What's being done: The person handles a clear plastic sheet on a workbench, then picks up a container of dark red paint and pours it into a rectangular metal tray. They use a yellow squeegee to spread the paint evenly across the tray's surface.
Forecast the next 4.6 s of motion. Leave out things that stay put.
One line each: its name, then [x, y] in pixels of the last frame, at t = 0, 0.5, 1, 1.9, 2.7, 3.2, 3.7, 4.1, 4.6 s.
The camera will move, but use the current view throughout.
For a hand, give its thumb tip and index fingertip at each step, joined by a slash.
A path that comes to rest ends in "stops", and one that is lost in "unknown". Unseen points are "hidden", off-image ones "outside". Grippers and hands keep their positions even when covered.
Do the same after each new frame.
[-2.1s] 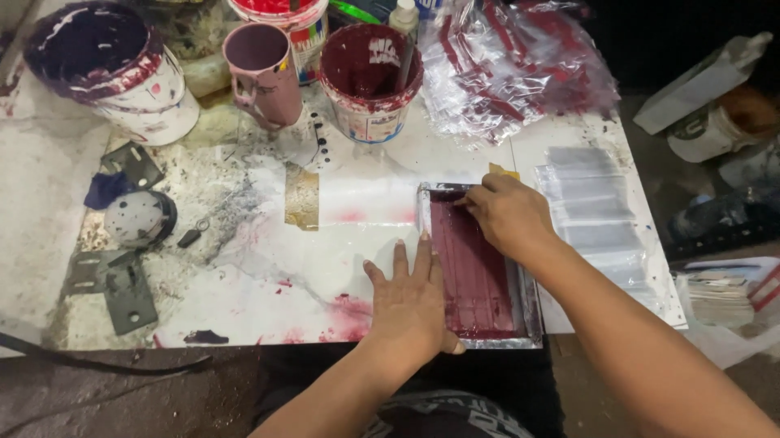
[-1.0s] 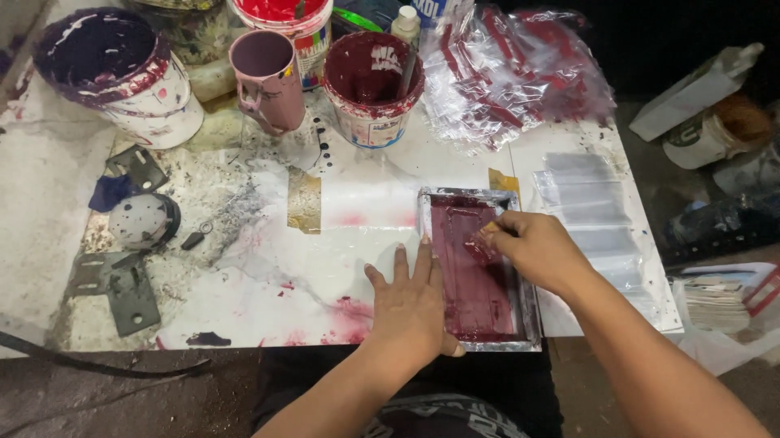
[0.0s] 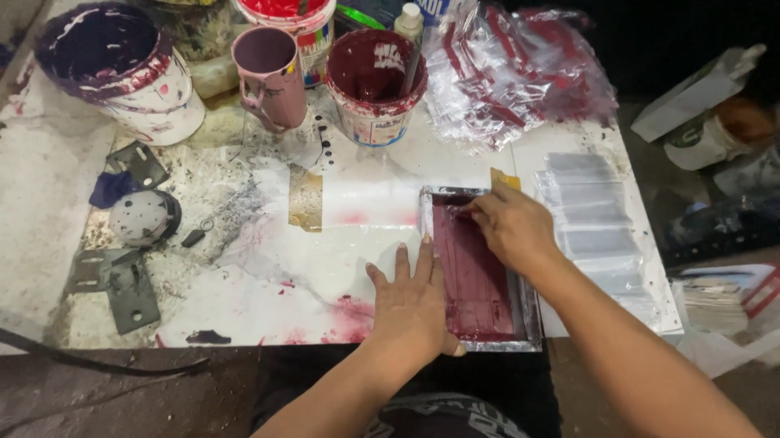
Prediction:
yellow squeegee: [467, 211] [468, 223] [472, 324] [479, 237] [469, 218] [476, 322] [485, 337] stops
left hand: [463, 356]/[436, 258] [459, 353]/[436, 261] [461, 354]/[436, 257] [460, 355]/[438, 259] [456, 353]/[438, 262] [459, 353]/[437, 255] [458, 356]/[437, 259] [458, 295]/[437, 248] [436, 268]/[417, 282]
right hand: [476, 213]/[475, 209] [474, 230]/[477, 226] [484, 338]/[479, 331] [492, 243]/[491, 236] [481, 223]/[480, 220] [492, 333]/[482, 319] [491, 360]/[494, 325] [540, 264]/[540, 272] [539, 265]/[542, 273]

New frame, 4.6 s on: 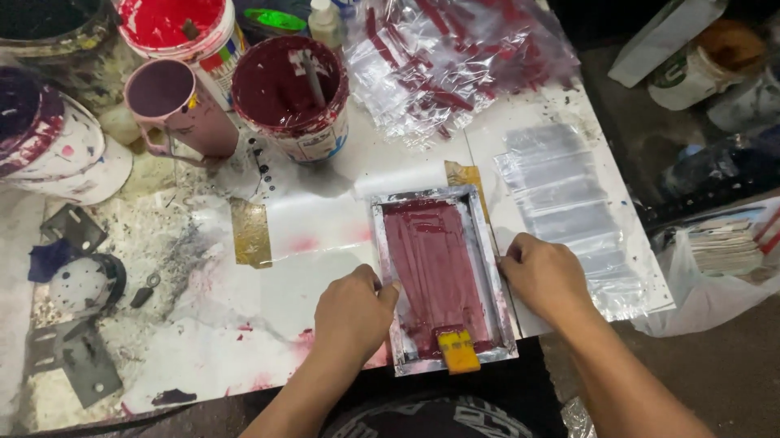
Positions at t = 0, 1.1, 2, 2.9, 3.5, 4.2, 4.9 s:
metal screen-printing frame with dark red paint: [441, 279] [444, 277] [343, 281] [370, 288] stops
left hand: [391, 284]/[376, 300] [388, 288]/[380, 293] [283, 302]/[275, 320] [312, 302]/[306, 319] stops
right hand: [504, 258]/[510, 264] [507, 263]/[510, 267] [500, 257]/[512, 264] [452, 365]/[444, 341] stops

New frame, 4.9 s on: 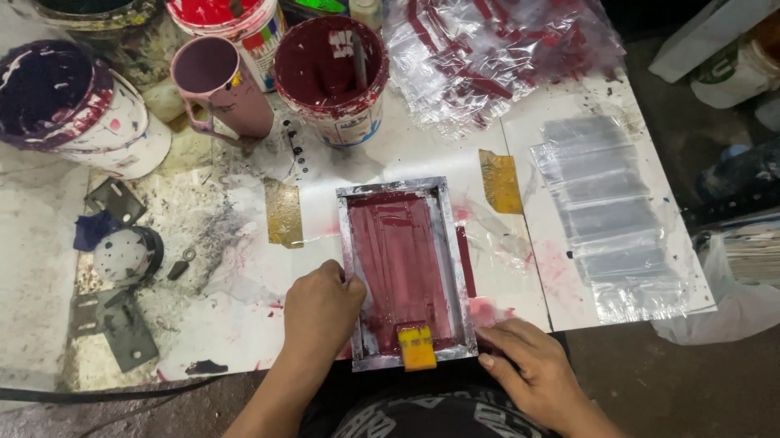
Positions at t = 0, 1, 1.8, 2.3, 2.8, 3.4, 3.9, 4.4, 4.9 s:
yellow squeegee: [416, 346] [416, 346] [416, 346] [416, 346] [416, 346] [416, 346] [416, 346] [416, 346] [380, 344]
left hand: [347, 284]/[339, 300] [348, 282]/[339, 300] [348, 283]/[340, 299] [348, 282]/[340, 299] [349, 283]/[340, 299] [348, 280]/[339, 299] [352, 278]/[342, 296] [348, 296]/[331, 261] [392, 344]/[362, 277]
right hand: [483, 356]/[478, 327] [483, 356]/[478, 325] [483, 356]/[478, 326] [483, 356]/[477, 326] [482, 356]/[476, 326] [481, 355]/[476, 325] [479, 351]/[475, 324] [486, 353]/[489, 325] [410, 348]/[410, 336]

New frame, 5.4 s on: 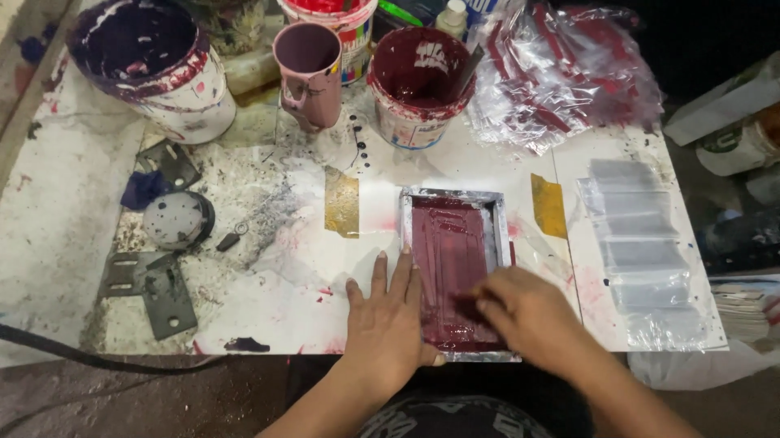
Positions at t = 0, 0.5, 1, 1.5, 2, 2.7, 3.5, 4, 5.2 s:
yellow squeegee: [469, 302] [455, 311] [463, 317] [465, 211] [456, 219] [451, 220] [466, 329] [456, 214] [455, 336]
right hand: [482, 305]/[480, 297] [468, 311]/[458, 306] [465, 320]/[466, 328] [474, 211]/[477, 212] [463, 223]/[464, 219] [465, 225]/[466, 220] [473, 335]/[481, 336] [467, 218]/[458, 212] [474, 344]/[462, 339]

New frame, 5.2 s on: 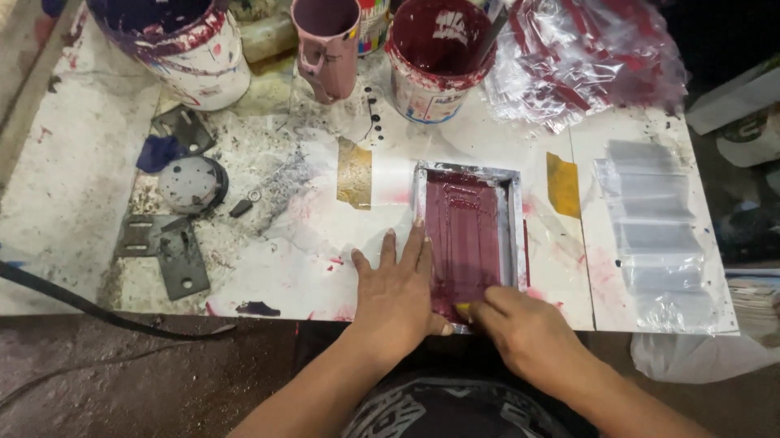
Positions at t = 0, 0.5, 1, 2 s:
yellow squeegee: [464, 311] [483, 282] [461, 199] [465, 321]
right hand: [483, 319]/[471, 314] [488, 279]/[483, 275] [473, 201]/[469, 197] [469, 331]/[469, 326]

